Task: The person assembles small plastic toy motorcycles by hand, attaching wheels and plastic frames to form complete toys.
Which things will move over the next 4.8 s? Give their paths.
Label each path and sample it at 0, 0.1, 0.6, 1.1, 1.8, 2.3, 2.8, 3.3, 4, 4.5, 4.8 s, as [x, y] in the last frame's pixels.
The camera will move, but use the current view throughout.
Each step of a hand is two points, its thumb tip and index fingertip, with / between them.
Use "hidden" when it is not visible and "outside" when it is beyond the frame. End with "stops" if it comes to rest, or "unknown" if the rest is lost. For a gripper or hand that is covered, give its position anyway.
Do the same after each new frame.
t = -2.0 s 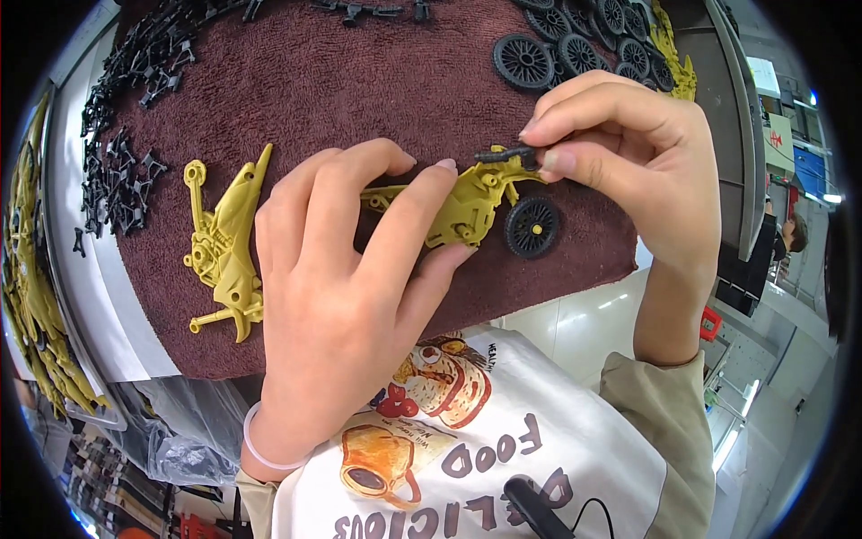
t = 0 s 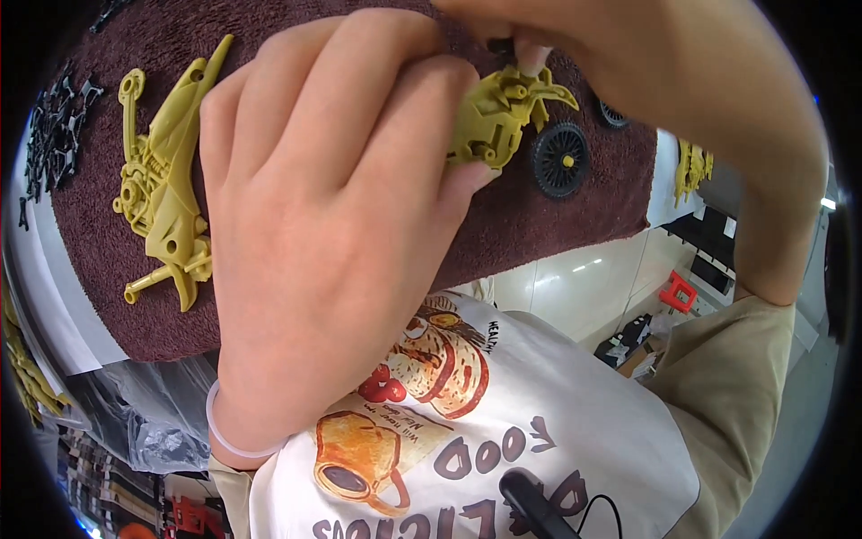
yellow toy motorcycle body with wheels: [485, 128] [478, 127] [488, 131] [491, 117] [442, 111] [462, 116] [498, 111] [501, 111] [535, 88] [468, 123] [468, 123]
black toy handlebar: [504, 49] [493, 50] [506, 51] [507, 36] [509, 11] [489, 25] [526, 38] [520, 37] [531, 31] [510, 36] [510, 36]
small black toy kickstand: hidden hidden hidden hidden [119, 8] [310, 40] [527, 176] [510, 186] [528, 184] [543, 181] [551, 180]
left hand: [428, 172]/[451, 89] [422, 177]/[446, 92] [426, 185]/[451, 104] [436, 179]/[444, 89] [246, 265]/[206, 233] [439, 220]/[459, 158] [474, 118]/[491, 68] [470, 108]/[493, 78] [373, 80]/[384, 47] [155, 209]/[109, 160] [210, 245]/[129, 176]
right hand: [354, 117]/[323, 89] [478, 64]/[463, 32] [547, 67]/[541, 29] [517, 76]/[483, 11] unknown

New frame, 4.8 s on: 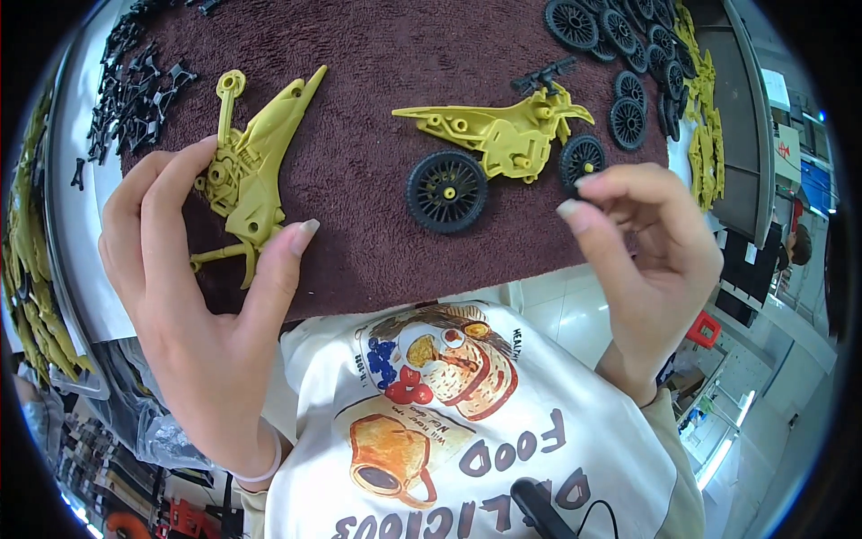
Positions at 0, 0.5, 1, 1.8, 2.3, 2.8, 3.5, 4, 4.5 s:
yellow toy motorcycle body with wheels: [509, 139] [522, 142] [515, 139] [506, 126] [520, 132] [541, 135] [546, 135] [574, 132] [549, 121]
black toy handlebar: [543, 74] [538, 72] [525, 69] [483, 27] [502, 34] [511, 35] [519, 36] [557, 31] [531, 32]
small black toy kickstand: [576, 193] [575, 186] [568, 189] [561, 171] [558, 171] [565, 173] [556, 176] [587, 173] hidden
left hand: [278, 228]/[212, 153] [488, 129]/[467, 82] [503, 134]/[454, 110] [500, 111]/[463, 128] [520, 119]/[478, 132] [521, 118]/[488, 131] [519, 126]/[488, 130] [543, 120]/[504, 114] [511, 116]/[473, 111]
right hand: [582, 214]/[594, 185] [574, 209]/[586, 165] [575, 207]/[588, 178] [565, 180]/[579, 157] [555, 178]/[581, 159] [561, 187]/[582, 172] [564, 183]/[573, 174] [578, 187]/[587, 183] [557, 182]/[558, 165]

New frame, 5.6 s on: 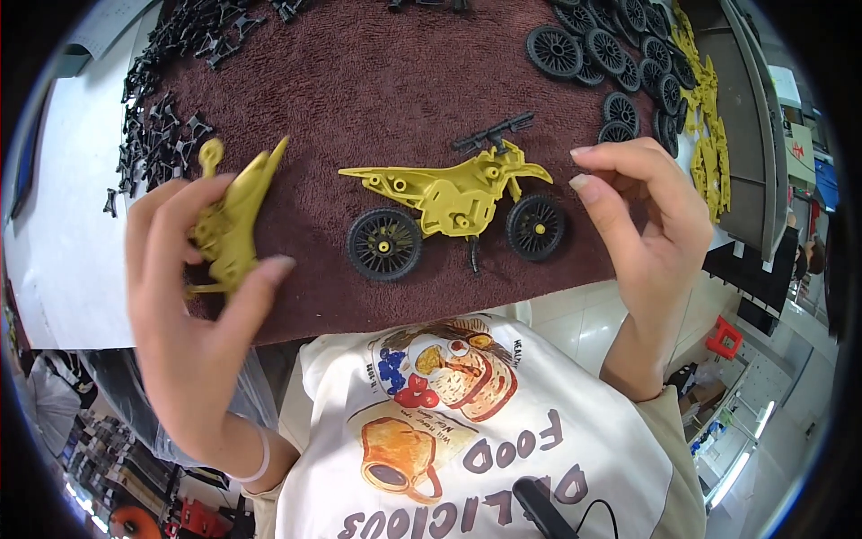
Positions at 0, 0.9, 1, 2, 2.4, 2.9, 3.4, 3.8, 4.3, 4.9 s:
yellow motorcycle frame half: [232, 222] [510, 222] [527, 235] [440, 203] [443, 201] [448, 202] [460, 204] [461, 202] [452, 212] [456, 210]
left hand: [246, 259]/[208, 193] [468, 314]/[410, 138] [470, 313]/[433, 168] [371, 214]/[300, 119] [390, 250]/[347, 153] [378, 247]/[386, 160] [394, 257]/[397, 173] [409, 265]/[398, 176] [449, 316]/[365, 211] [409, 279]/[369, 220]
right hand: [579, 178]/[585, 156] [576, 222]/[566, 175] [588, 212]/[572, 164] [542, 198]/[508, 134] [519, 179]/[492, 133] [529, 200]/[504, 140] [536, 195]/[513, 137] [534, 199]/[517, 137] [501, 264]/[476, 177] [512, 230]/[465, 167]

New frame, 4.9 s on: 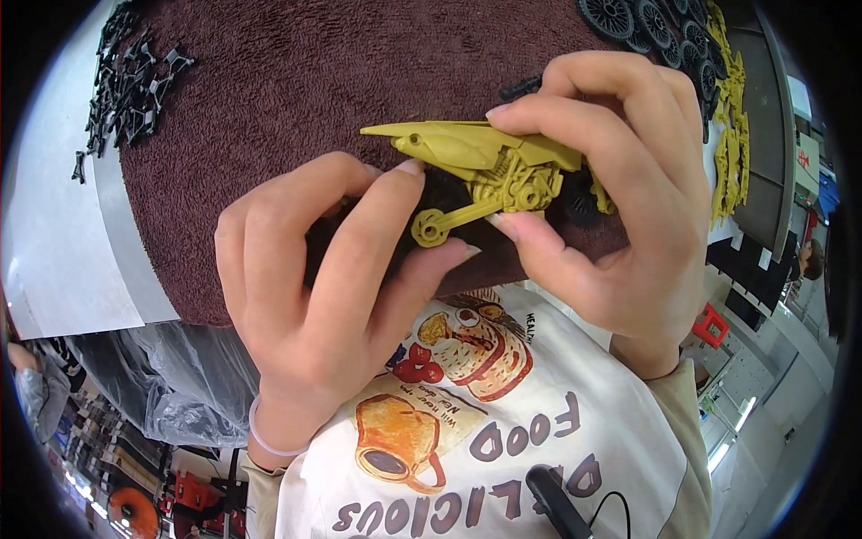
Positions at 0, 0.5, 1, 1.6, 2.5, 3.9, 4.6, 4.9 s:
yellow toy motorcycle body with wheels: [498, 182] [468, 164] [496, 165] [496, 165] [490, 167] [464, 179] [488, 167] [490, 168]
yellow motorcycle frame half: [501, 164] [505, 151] [502, 151] [493, 151] [481, 154] [460, 159] [489, 160] [490, 160]
black toy handlebar: [523, 88] [530, 84] [540, 87] hidden hidden [553, 76] [534, 72] [534, 75]
left hand: [432, 243]/[397, 167] [436, 254]/[401, 166] [447, 253]/[394, 161] [444, 252]/[396, 161] [445, 253]/[397, 163] [326, 143]/[350, 119] [423, 214]/[424, 129] [438, 231]/[458, 126]
right hand: [554, 196]/[521, 115] [557, 202]/[527, 116] [551, 220]/[515, 118] [550, 200]/[498, 114] [549, 190]/[510, 131] [538, 211]/[511, 162] [563, 189]/[529, 142] [578, 197]/[542, 151]

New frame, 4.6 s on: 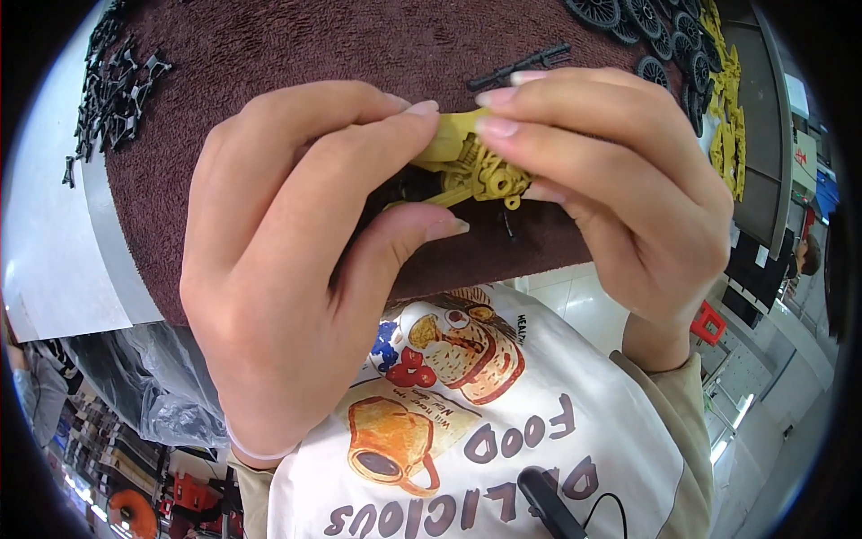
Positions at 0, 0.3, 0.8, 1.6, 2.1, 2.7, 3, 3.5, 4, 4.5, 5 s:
yellow toy motorcycle body with wheels: [471, 162] [473, 160] [494, 188] [499, 171] [527, 183] [493, 143] [490, 144] [486, 188] [529, 195] [526, 173] [553, 261]
yellow motorcycle frame half: [471, 155] [473, 154] [494, 181] [499, 166] [527, 181] [494, 140] [490, 141] [486, 191] [519, 212] [526, 188] [559, 268]
black toy handlebar: [519, 66] [516, 67] [531, 90] [528, 82] [545, 113] [526, 66] [521, 72] [539, 117] [654, 212] [676, 161] hidden
small black toy kickstand: [509, 225] [504, 229] [514, 257] [519, 245] [531, 258] [520, 211] [515, 217] hidden hidden hidden hidden
left hand: [407, 210]/[406, 125] [422, 227]/[438, 121] [409, 268]/[406, 154] [421, 249]/[422, 132] [469, 288]/[456, 167] [389, 151]/[361, 109] [402, 151]/[355, 124] [404, 217]/[368, 160] [463, 275]/[389, 160] [520, 182]/[325, 61] [681, 194]/outside
right hand: [548, 182]/[512, 136] [564, 191]/[526, 144] [612, 245]/[561, 176] [538, 147]/[597, 121] [554, 179]/[617, 138] [536, 125]/[557, 100] [531, 133]/[546, 103] [537, 193]/[559, 109] [583, 306]/[672, 161] [575, 275]/[635, 9] [556, 305]/[546, 203]

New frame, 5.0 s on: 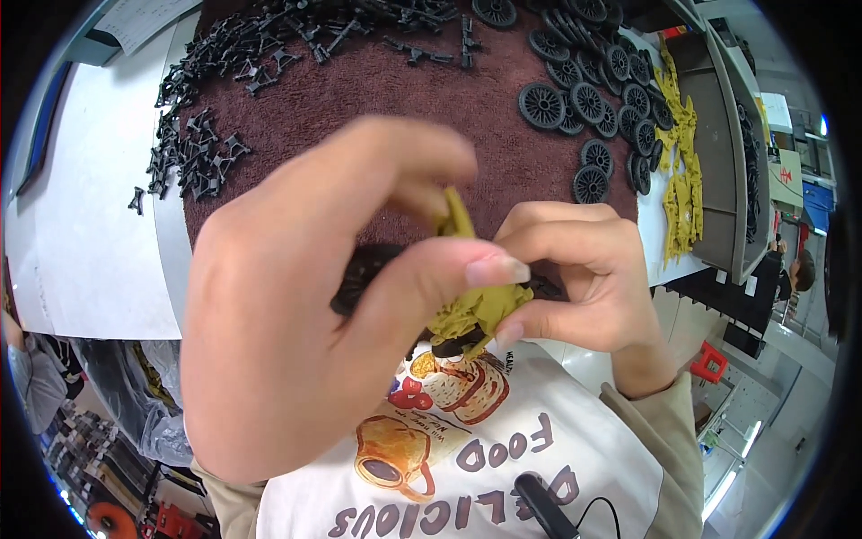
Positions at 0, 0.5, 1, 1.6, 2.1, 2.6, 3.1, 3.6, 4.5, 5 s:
yellow toy motorcycle body with wheels: [474, 303] [513, 275] [515, 329] [507, 311] [497, 310] [502, 344] [491, 302] [477, 319] [480, 384] [468, 202]
yellow motorcycle frame half: [478, 307] [514, 298] [508, 356] [491, 338] [486, 335] [491, 359] [491, 310] [477, 322] [480, 389] [476, 211]
small black toy kickstand: hidden [418, 307] [414, 366] [407, 342] [418, 341] [416, 376] [411, 306] [420, 329] [390, 422] [405, 209]
left hand: [509, 261]/[428, 143] [465, 337]/[430, 255] [393, 349]/[444, 312] [409, 332]/[437, 287] [412, 332]/[431, 286] [405, 343]/[438, 311] [433, 321]/[372, 295] [446, 341]/[366, 302] [424, 362]/[440, 373] [430, 304]/[382, 227]
right hand: [497, 337]/[482, 269] [481, 322]/[491, 236] [443, 342]/[469, 272] [428, 341]/[456, 269] [416, 330]/[450, 257] [428, 365]/[463, 302] [453, 314]/[457, 259] [449, 338]/[445, 277] [428, 370]/[452, 354] [448, 253]/[476, 140]

